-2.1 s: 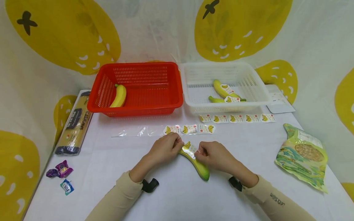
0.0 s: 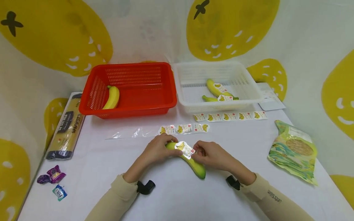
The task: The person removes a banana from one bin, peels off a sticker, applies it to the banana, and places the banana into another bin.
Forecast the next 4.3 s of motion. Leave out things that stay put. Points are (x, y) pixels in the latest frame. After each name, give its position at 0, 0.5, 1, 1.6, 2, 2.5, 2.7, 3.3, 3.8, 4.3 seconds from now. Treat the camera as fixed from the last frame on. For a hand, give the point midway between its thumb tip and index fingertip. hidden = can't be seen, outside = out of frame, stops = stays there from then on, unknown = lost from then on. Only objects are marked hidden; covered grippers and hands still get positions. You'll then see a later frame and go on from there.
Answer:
yellow banana with dark green tip: (189, 158) (190, 156) (190, 153) (188, 150) (191, 133) (220, 78) (230, 82) (231, 90) (233, 89) (234, 86)
white banana sticker: (185, 149) (184, 149) (184, 146) (183, 144) (184, 127) (214, 72) (226, 75) (229, 84) (230, 83) (232, 81)
left hand: (184, 149) (182, 149) (181, 146) (180, 142) (180, 125) (210, 73) (221, 75) (226, 83) (227, 81) (216, 77)
right hand: (198, 156) (215, 123) (268, 90) (264, 94) (264, 94) (266, 95) stops

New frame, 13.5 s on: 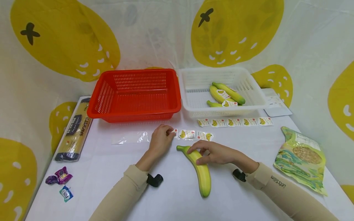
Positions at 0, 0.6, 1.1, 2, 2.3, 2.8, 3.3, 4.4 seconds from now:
white banana sticker: (186, 134) (187, 131) (190, 135) (189, 139) (190, 139) (190, 137) (194, 134) (220, 128)
left hand: (178, 133) (177, 130) (181, 131) (180, 127) (184, 131) (182, 131) (180, 130) (171, 129)
right hand: (196, 159) (199, 130) (189, 131) (188, 135) (189, 136) (190, 134) (195, 130) (227, 126)

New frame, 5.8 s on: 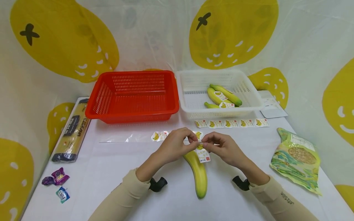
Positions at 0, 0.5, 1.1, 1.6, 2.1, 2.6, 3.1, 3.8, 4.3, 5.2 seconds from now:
white banana sticker: (202, 152) (201, 150) (198, 159) (195, 160) (197, 161) (196, 161) (197, 161) (197, 161) (195, 162) (194, 163)
left hand: (201, 144) (198, 145) (194, 152) (193, 153) (196, 159) (194, 153) (195, 155) (198, 158) (196, 158) (194, 159)
right hand: (207, 145) (207, 151) (209, 168) (208, 169) (207, 171) (207, 171) (206, 172) (207, 172) (205, 171) (269, 103)

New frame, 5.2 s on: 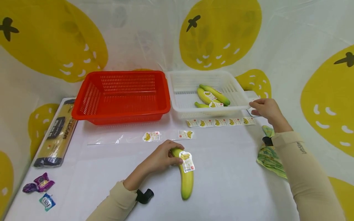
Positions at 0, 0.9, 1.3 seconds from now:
yellow banana with green stem: (187, 172) (190, 161) (202, 100)
white banana sticker: (187, 161) (189, 150) (201, 91)
left hand: (186, 157) (188, 143) (200, 90)

